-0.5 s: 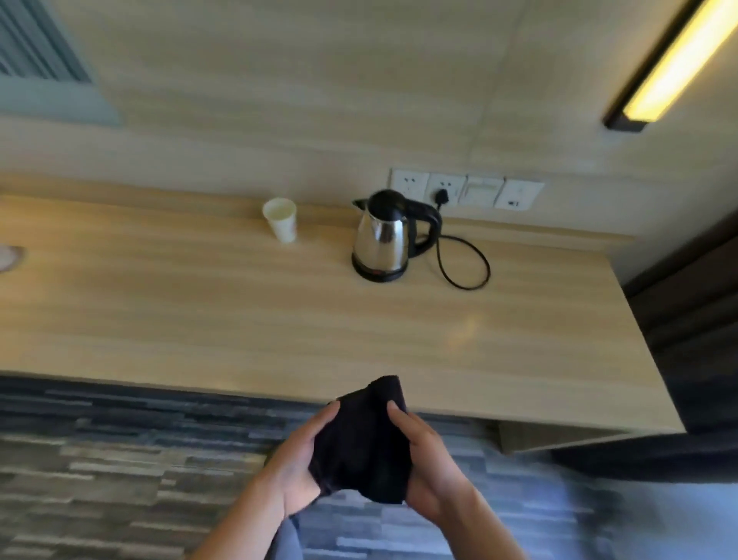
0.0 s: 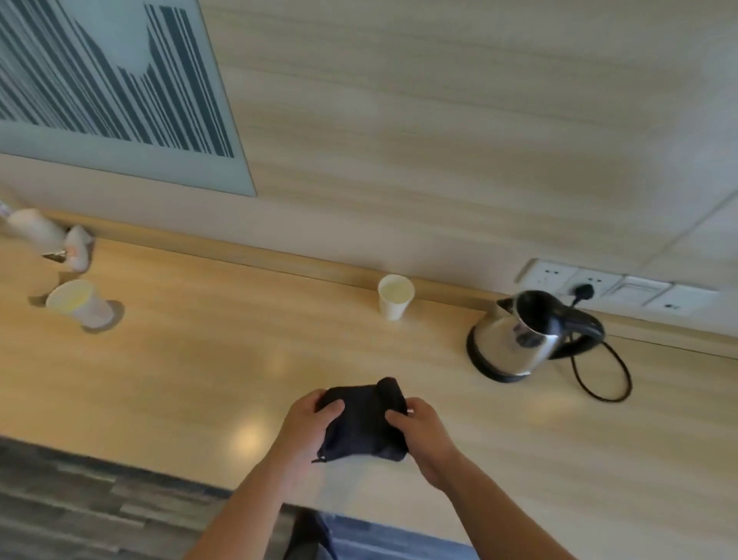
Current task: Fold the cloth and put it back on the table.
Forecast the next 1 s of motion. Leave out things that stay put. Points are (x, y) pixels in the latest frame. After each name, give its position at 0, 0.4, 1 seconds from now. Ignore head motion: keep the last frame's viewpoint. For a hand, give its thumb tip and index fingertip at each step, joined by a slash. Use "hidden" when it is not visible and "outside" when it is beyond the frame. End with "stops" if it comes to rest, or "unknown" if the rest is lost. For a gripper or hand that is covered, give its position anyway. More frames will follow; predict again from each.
black folded cloth: (362, 421) (322, 302) (334, 298)
left hand: (340, 402)/(345, 401) (305, 283)/(307, 286) (330, 306)/(329, 282)
right hand: (387, 411)/(388, 412) (347, 294)/(348, 293) (335, 313)/(349, 290)

